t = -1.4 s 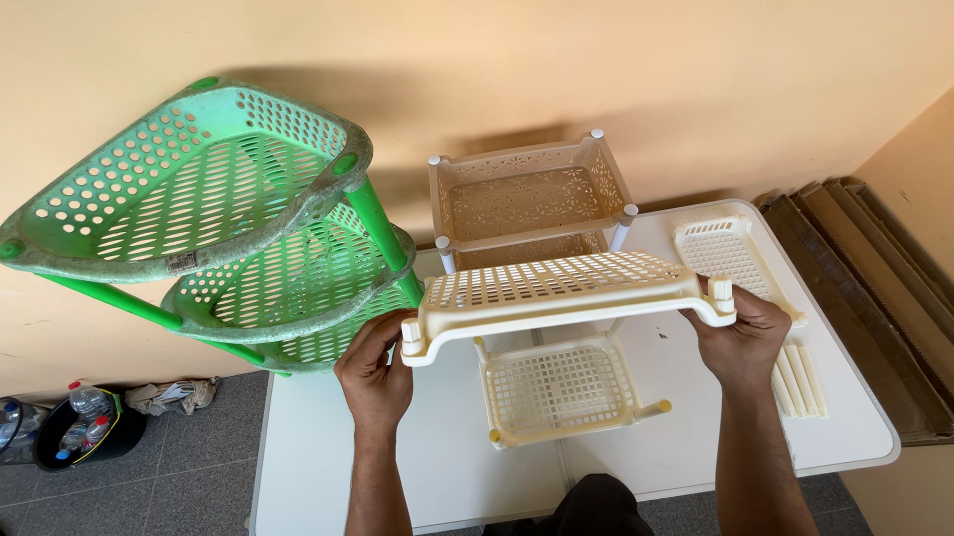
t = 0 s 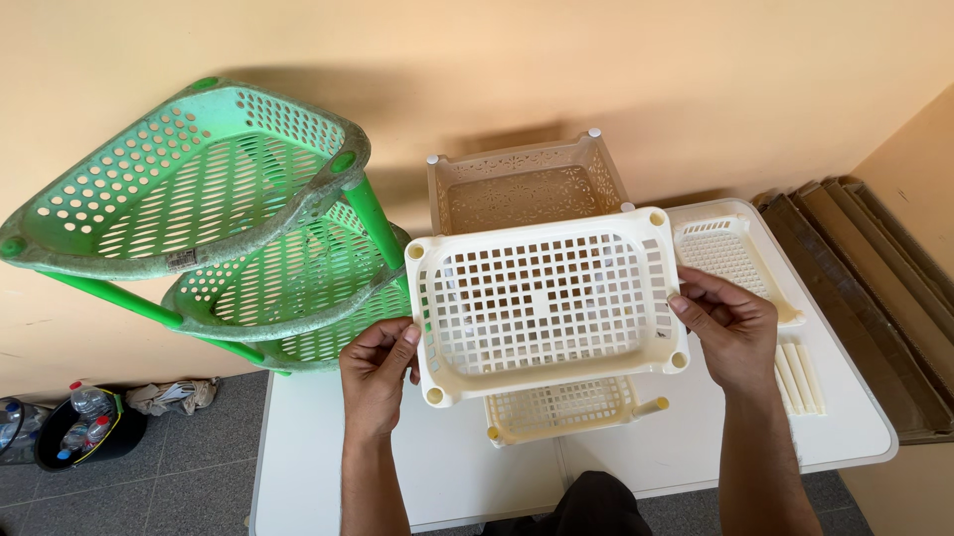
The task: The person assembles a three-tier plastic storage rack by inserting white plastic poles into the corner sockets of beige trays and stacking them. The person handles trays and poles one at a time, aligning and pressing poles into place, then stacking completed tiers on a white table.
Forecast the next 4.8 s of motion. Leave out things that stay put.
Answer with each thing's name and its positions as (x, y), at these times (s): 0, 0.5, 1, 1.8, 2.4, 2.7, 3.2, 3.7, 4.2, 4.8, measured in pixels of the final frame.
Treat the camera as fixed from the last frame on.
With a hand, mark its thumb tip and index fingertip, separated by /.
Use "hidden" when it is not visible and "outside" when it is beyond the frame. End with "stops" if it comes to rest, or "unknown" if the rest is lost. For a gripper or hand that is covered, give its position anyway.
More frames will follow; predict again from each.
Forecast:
cream perforated plastic tray: (544, 305) (555, 324) (549, 328) (530, 345) (570, 320) (588, 320) (579, 323) (575, 356) stops
left hand: (412, 329)/(420, 327) (408, 316)/(428, 323) (406, 309)/(428, 325) (434, 322)/(447, 326) (426, 314)/(443, 334) (453, 327)/(468, 349) (464, 338)/(472, 356) (473, 368)/(482, 374) (480, 377)/(487, 383) (475, 392)/(481, 388)
right hand: (679, 300)/(683, 271) (688, 280)/(674, 279) (683, 279)/(668, 281) (657, 340)/(639, 308) (711, 265)/(684, 266) (715, 261)/(677, 257) (705, 289)/(685, 272) (683, 346)/(675, 329) (667, 351)/(658, 337) (676, 358)/(667, 341)

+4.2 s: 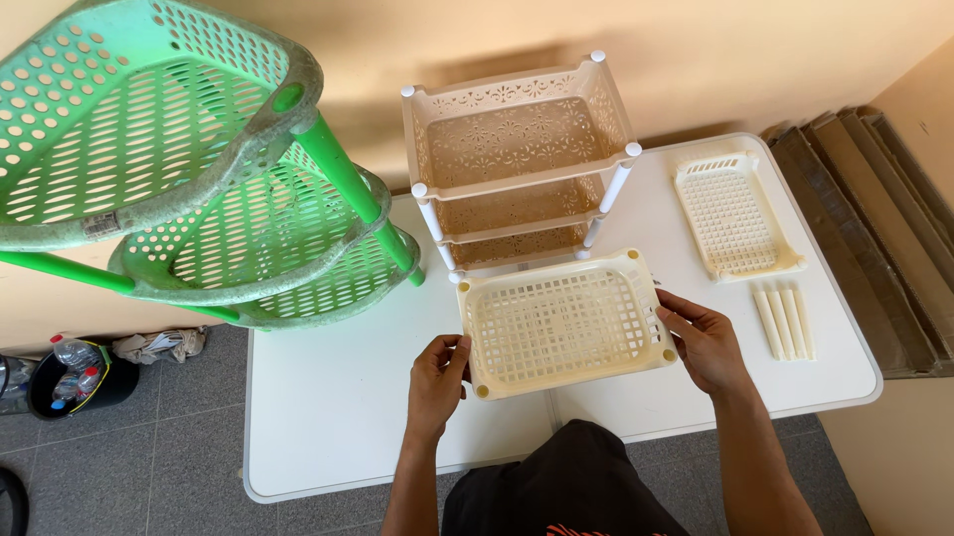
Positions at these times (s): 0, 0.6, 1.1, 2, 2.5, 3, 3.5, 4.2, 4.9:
left hand: (464, 340)/(472, 345) (461, 355)/(467, 350) (496, 398)/(476, 380) (489, 397)/(480, 382) (488, 403)/(481, 388) (460, 316)/(452, 282) (464, 303)/(460, 283) (457, 302)/(462, 281) (459, 286)/(467, 286)
right hand: (664, 310)/(655, 294) (673, 316)/(664, 298) (657, 369)/(655, 344) (657, 370)/(656, 349) (663, 373)/(657, 353) (632, 280)/(636, 246) (625, 276)/(623, 253) (636, 266)/(624, 253) (634, 255)/(622, 268)

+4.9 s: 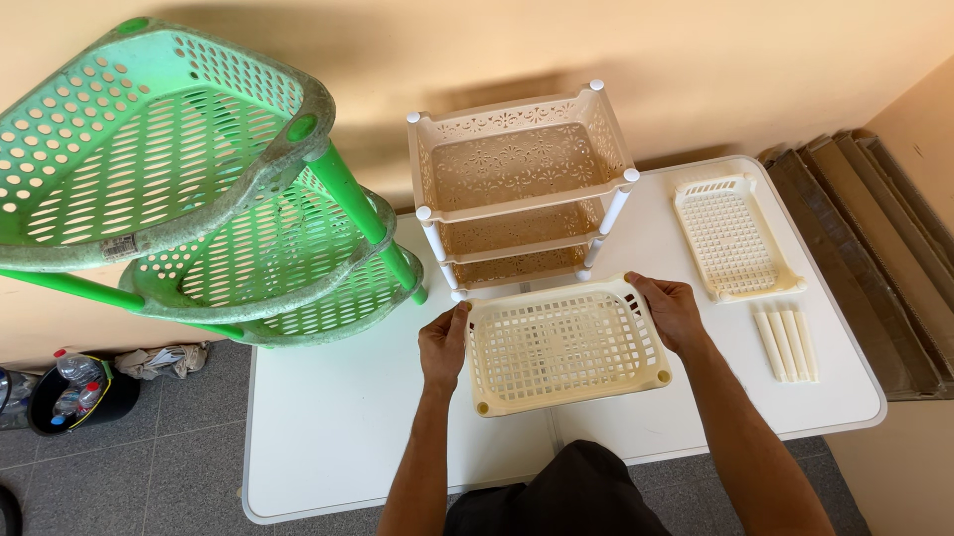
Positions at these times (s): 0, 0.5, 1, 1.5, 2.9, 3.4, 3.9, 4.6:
left hand: (463, 307)/(471, 307) (463, 300)/(480, 313) (464, 298)/(481, 307) (472, 400)/(480, 400) (457, 402)/(450, 393) (552, 383)/(554, 375) (773, 385)/(774, 387) (761, 352)/(765, 355)
right hand: (634, 276)/(623, 289) (627, 271)/(617, 287) (624, 270)/(614, 284) (669, 373)/(651, 378) (675, 370)/(652, 363) (697, 374)/(682, 366) (773, 400)/(770, 397) (766, 359)/(772, 355)

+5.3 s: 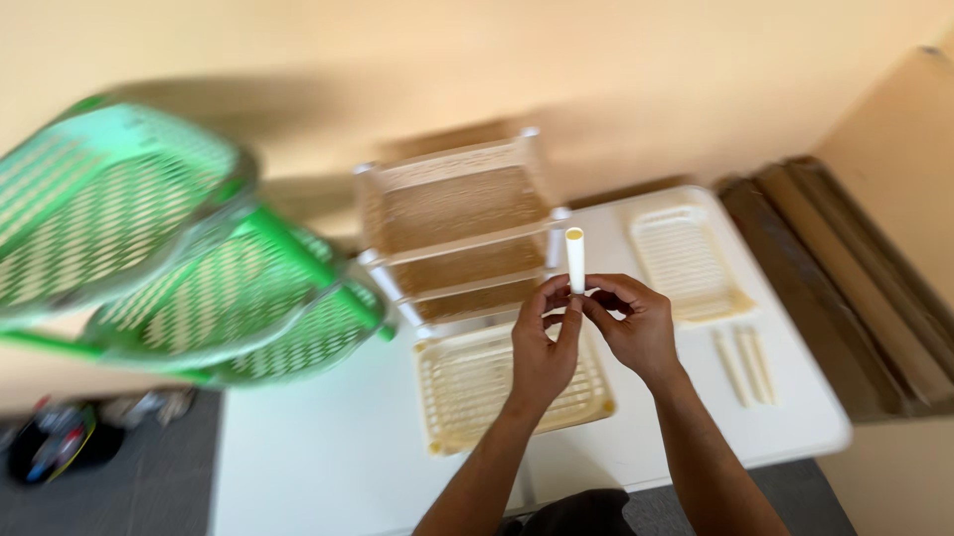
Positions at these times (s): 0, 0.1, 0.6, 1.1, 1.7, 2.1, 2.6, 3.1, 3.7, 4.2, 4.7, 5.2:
white plastic pole: (575, 264) (509, 273) (397, 319) (411, 325) (417, 329) (413, 325) (414, 326) stops
left hand: (576, 304)/(569, 279) (511, 310)/(507, 289) (404, 341)/(399, 322) (414, 342)/(410, 325) (427, 339)/(417, 325) (424, 338)/(418, 324) (434, 343)/(419, 327) (435, 344)/(424, 331) stops
right hand: (582, 301)/(581, 279) (522, 308)/(518, 286) (414, 343)/(411, 328) (421, 346)/(420, 333) (427, 344)/(423, 331) (415, 338)/(408, 323) (412, 338)/(409, 324) (415, 342)/(412, 329) (414, 341)/(401, 323) (417, 342)/(406, 324) stops

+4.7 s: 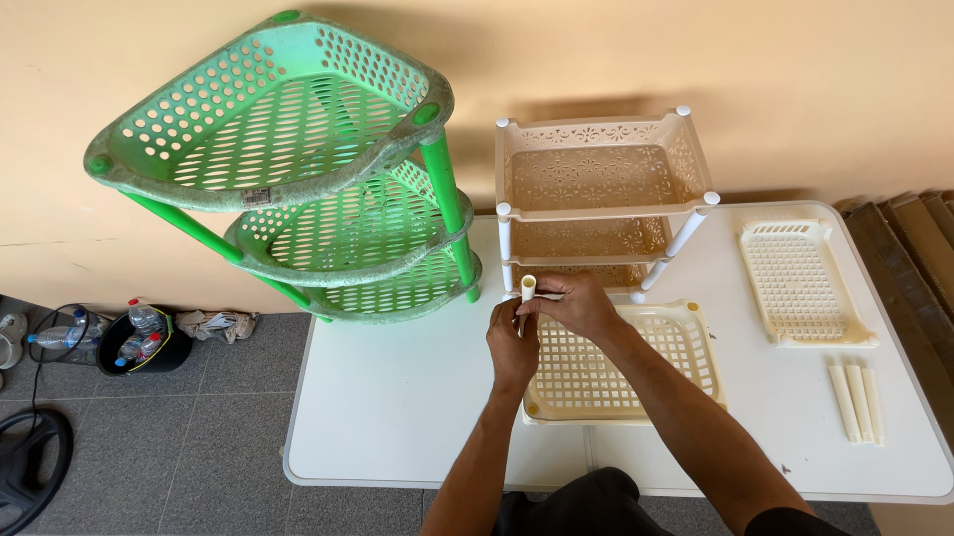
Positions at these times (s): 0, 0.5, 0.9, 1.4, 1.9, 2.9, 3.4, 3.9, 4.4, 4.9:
white plastic pole: (844, 402) (844, 402) (844, 402) (844, 402) (844, 402) (844, 402) (844, 402) (844, 402) (844, 402) (854, 377)
left hand: (532, 312)/(525, 302) (532, 313)/(523, 300) (533, 314)/(525, 303) (534, 314)/(524, 303) (533, 314)/(525, 306) (533, 315)/(527, 308) (533, 317)/(525, 309) (536, 324)/(516, 300) (712, 346)/(713, 332) (857, 393)/(852, 388)
right hand: (523, 307)/(519, 286) (523, 307)/(523, 284) (522, 307)/(522, 281) (526, 309)/(518, 283) (527, 310)/(515, 288) (527, 309)/(516, 294) (525, 311)/(518, 298) (524, 325)/(532, 285) (705, 339)/(718, 310) (858, 415)/(866, 408)

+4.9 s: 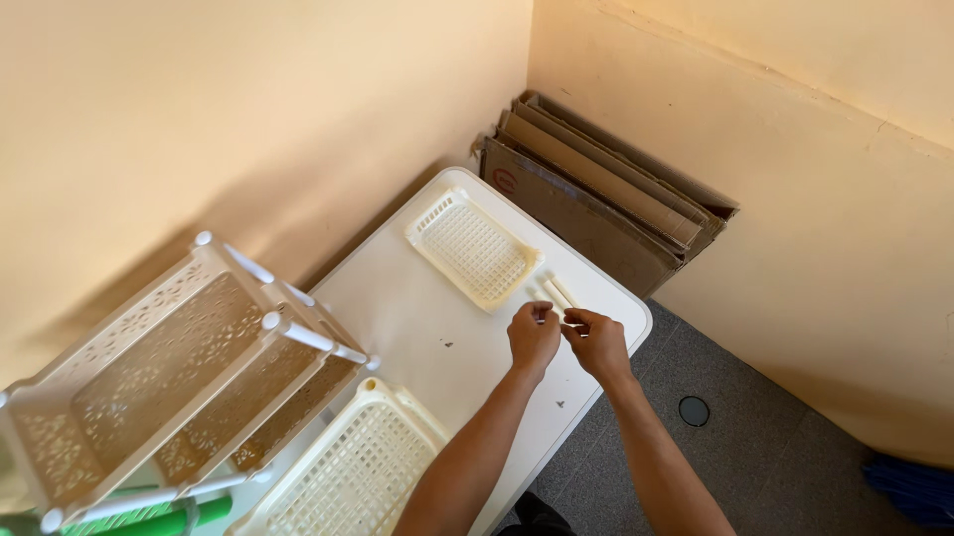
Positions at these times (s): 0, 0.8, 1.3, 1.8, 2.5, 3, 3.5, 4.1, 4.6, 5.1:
white plastic pole: (541, 302) (543, 286) (466, 295) (363, 350) (375, 352) stops
left hand: (550, 314)/(549, 307) (551, 303)/(546, 300) (445, 339)/(448, 316) (370, 379)/(362, 358) (382, 379)/(374, 363) (387, 378)/(376, 365) stops
right hand: (565, 328)/(568, 314) (556, 302)/(562, 294) (470, 324)/(467, 301) (368, 378)/(356, 356) (377, 377)/(372, 362) (374, 383)/(375, 372) (367, 380)/(354, 366) (363, 378)/(358, 353) (364, 374)/(363, 347) (363, 389)/(357, 352)

